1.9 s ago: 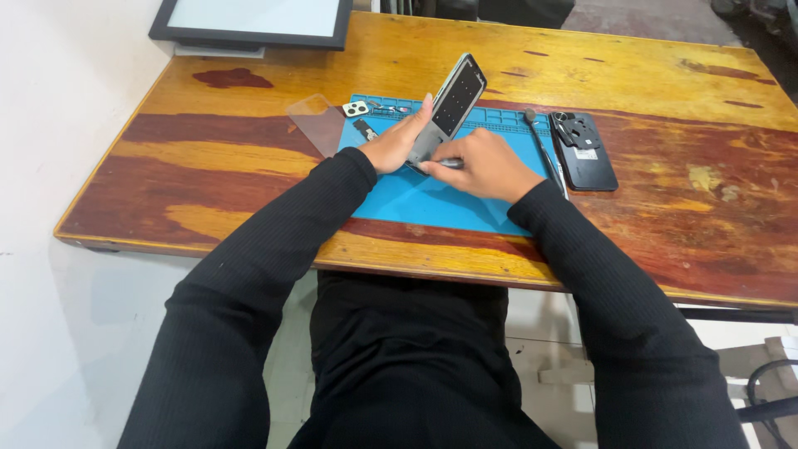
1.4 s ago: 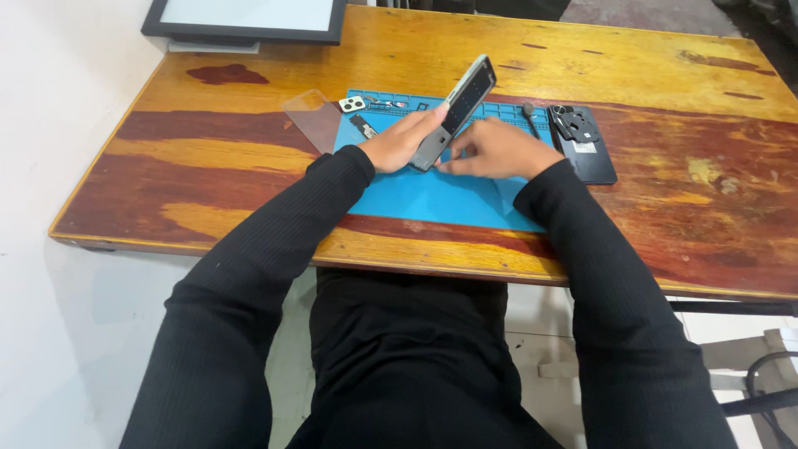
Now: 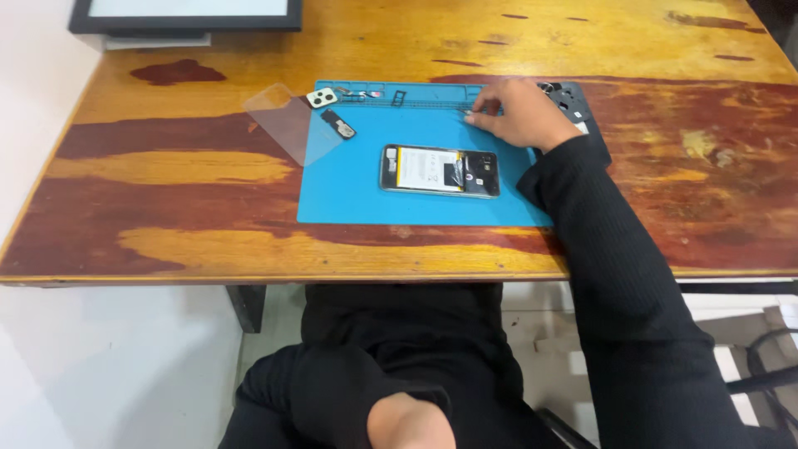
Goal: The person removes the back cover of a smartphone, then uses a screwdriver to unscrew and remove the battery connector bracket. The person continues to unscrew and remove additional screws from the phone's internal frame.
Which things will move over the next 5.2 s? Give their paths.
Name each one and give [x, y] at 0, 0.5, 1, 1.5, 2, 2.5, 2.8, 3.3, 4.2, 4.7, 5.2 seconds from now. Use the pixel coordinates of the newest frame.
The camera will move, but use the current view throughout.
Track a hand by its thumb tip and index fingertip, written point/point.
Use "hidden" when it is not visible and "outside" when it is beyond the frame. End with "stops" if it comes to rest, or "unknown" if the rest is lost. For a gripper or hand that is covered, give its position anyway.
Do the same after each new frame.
silver precision screwdriver: hidden hidden [501, 126] [501, 126] [501, 126] [497, 127] [501, 126] [492, 124] [498, 105] [466, 98] [454, 95]
clear plastic phone back sheet: [293, 123] [293, 123] [293, 123] [293, 123] [293, 123] [293, 123] [292, 155] [255, 131] [238, 121] stops
right hand: [469, 121]/[477, 112] [474, 120]/[479, 110] [495, 90]/[503, 86] [560, 94]/[574, 102] [560, 134]/[569, 139] [506, 134]/[512, 114] [506, 134]/[509, 118] [504, 133]/[507, 118] [504, 114]/[510, 103] [472, 88]/[478, 81] [468, 82]/[474, 81]

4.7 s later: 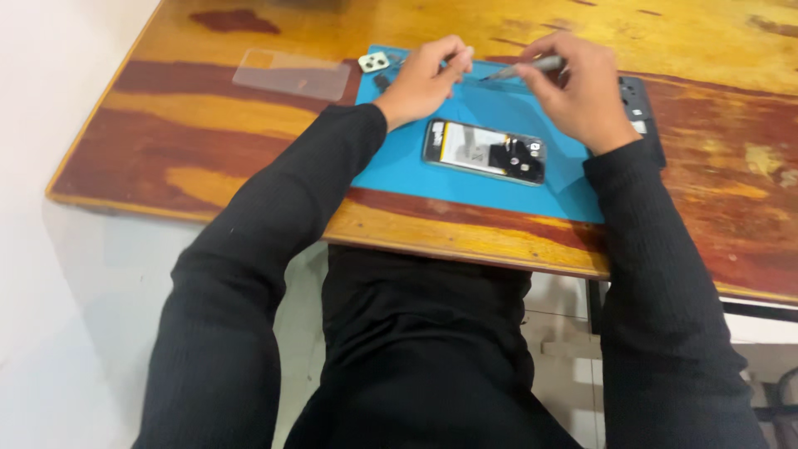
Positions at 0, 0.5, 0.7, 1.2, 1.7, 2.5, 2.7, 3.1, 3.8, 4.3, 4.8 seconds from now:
silver precision screwdriver: [524, 69] [514, 62] [512, 62] [511, 65] [511, 61] [514, 64] [519, 60] [529, 37] [479, 53] [468, 69] [464, 76]
left hand: [472, 51]/[464, 68] [462, 55]/[458, 77] [464, 56]/[460, 77] [466, 59]/[462, 80] [464, 59]/[461, 80] [465, 61]/[461, 82] [468, 62]/[464, 79] [471, 56]/[465, 71] [456, 99]/[452, 107] [449, 113]/[448, 112] [449, 118]/[446, 115]
right hand: [525, 67]/[532, 60] [523, 59]/[529, 59] [520, 59]/[526, 59] [518, 62]/[524, 60] [521, 60]/[525, 60] [520, 64]/[524, 62] [523, 59]/[539, 45] [526, 36]/[577, 17] [486, 40]/[515, 6] [467, 63]/[491, 30] [464, 66]/[486, 40]

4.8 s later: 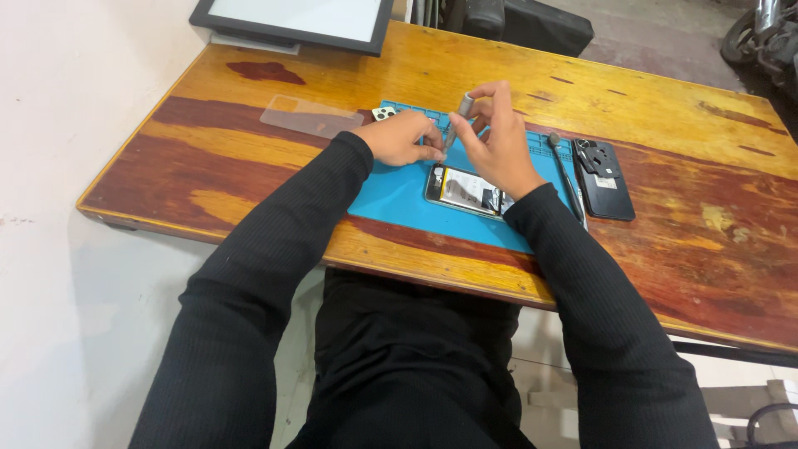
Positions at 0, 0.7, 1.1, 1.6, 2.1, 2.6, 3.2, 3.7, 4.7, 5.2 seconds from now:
silver precision screwdriver: [455, 125] [451, 127] [451, 129] [448, 128] [447, 128] [452, 129] [454, 130] [446, 128] [481, 98] [483, 97]
left hand: [440, 160]/[437, 157] [437, 161]/[435, 155] [453, 152]/[441, 141] [411, 129]/[407, 122] [410, 147]/[405, 139] [409, 150]/[405, 143] [400, 143]/[403, 140] [410, 151]/[405, 145] [441, 105]/[441, 123] [441, 105]/[445, 122]
right hand: [456, 117]/[475, 97] [452, 116]/[469, 107] [456, 114]/[472, 108] [447, 122]/[467, 111] [447, 134]/[464, 107] [449, 130]/[469, 108] [448, 134]/[469, 110] [444, 137]/[459, 104] [483, 102]/[513, 90] [483, 100]/[514, 89]

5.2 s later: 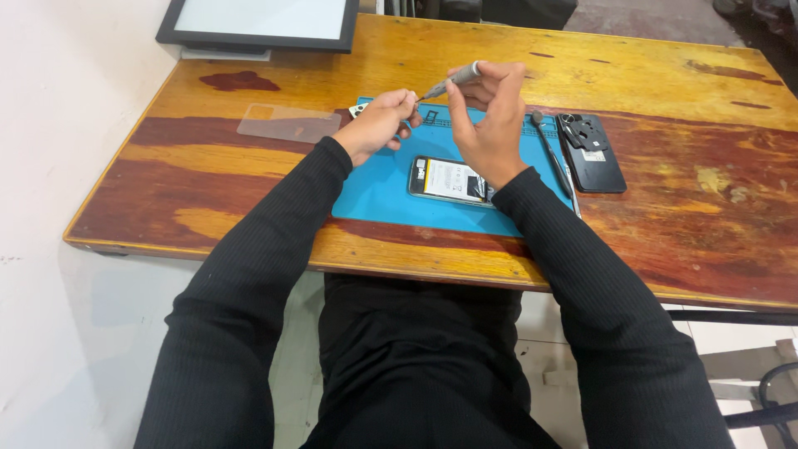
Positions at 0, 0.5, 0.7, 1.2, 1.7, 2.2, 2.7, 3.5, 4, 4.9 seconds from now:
silver precision screwdriver: [449, 82] [448, 82] [455, 80] [422, 130] [412, 140] [429, 121] stops
left hand: [413, 95]/[420, 111] [413, 94]/[421, 110] [419, 104]/[418, 119] [407, 171]/[413, 179] [400, 173]/[405, 185] [404, 196]/[406, 187] [407, 194]/[409, 187] [411, 195]/[411, 188] [413, 190]/[406, 186] [397, 189]/[399, 181]
right hand: [450, 86]/[480, 71] [451, 84]/[480, 69] [455, 80]/[485, 63] [419, 124]/[435, 97] [408, 138]/[419, 107] [425, 121]/[441, 90] [427, 120]/[443, 89] [426, 121]/[443, 91] [430, 115]/[450, 84] [429, 115]/[448, 86]

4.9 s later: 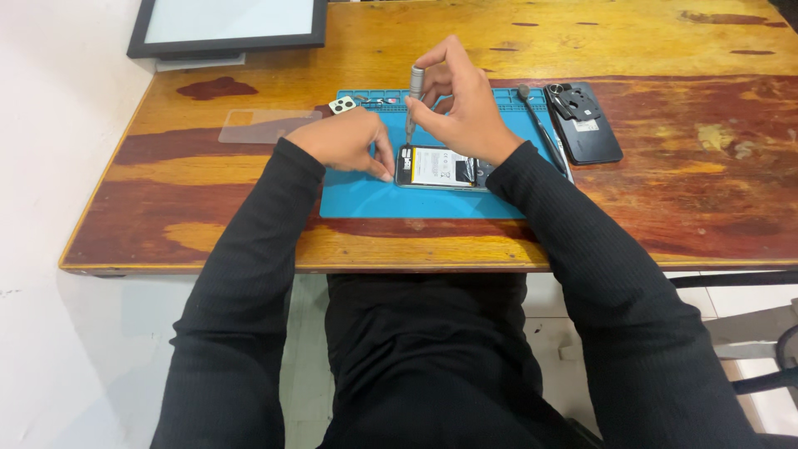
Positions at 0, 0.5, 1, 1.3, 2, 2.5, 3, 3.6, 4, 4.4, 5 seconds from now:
silver precision screwdriver: [413, 105] [416, 103] [413, 103] [412, 104] [411, 103] [415, 102] [415, 103] [412, 105] [420, 84] [424, 78] [424, 77]
left hand: [385, 181]/[387, 172] [391, 178]/[391, 174] [381, 175]/[386, 171] [385, 184]/[389, 171] [387, 176]/[388, 168] [392, 178]/[384, 169] [386, 175]/[385, 166] [398, 161]/[394, 159] [400, 114]/[402, 132] [398, 106]/[398, 128] [396, 106]/[399, 128]
right hand: [407, 101]/[423, 68] [409, 101]/[425, 68] [408, 101]/[423, 68] [407, 101]/[421, 68] [406, 101]/[421, 66] [409, 100]/[424, 66] [409, 100]/[424, 67] [408, 101]/[422, 68] [420, 78]/[444, 44] [428, 70]/[457, 38] [428, 68]/[457, 37]

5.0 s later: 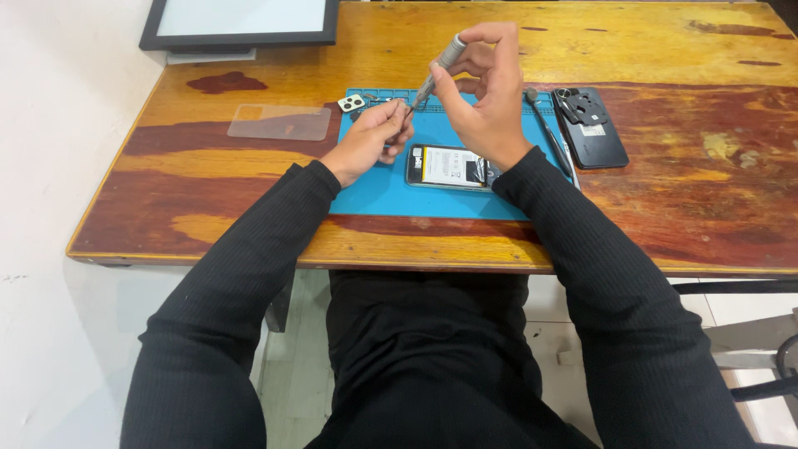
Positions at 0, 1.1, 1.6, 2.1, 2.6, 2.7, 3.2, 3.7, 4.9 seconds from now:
silver precision screwdriver: [433, 77] [415, 117] [411, 124] [408, 129] [403, 132] [401, 134] [399, 134] [411, 130] [404, 133]
left hand: [404, 106]/[406, 128] [407, 140]/[406, 170] [386, 104]/[402, 173] [391, 112]/[401, 175] [393, 114]/[402, 171] [385, 109]/[402, 169] [349, 75]/[389, 134] [357, 80]/[385, 136] [381, 135]/[380, 129]
right hand: [436, 68]/[467, 38] [411, 109]/[422, 75] [407, 116]/[416, 82] [405, 124]/[413, 87] [405, 128]/[406, 95] [403, 130]/[405, 100] [398, 138]/[409, 110] [401, 136]/[420, 110] [399, 144]/[410, 107]

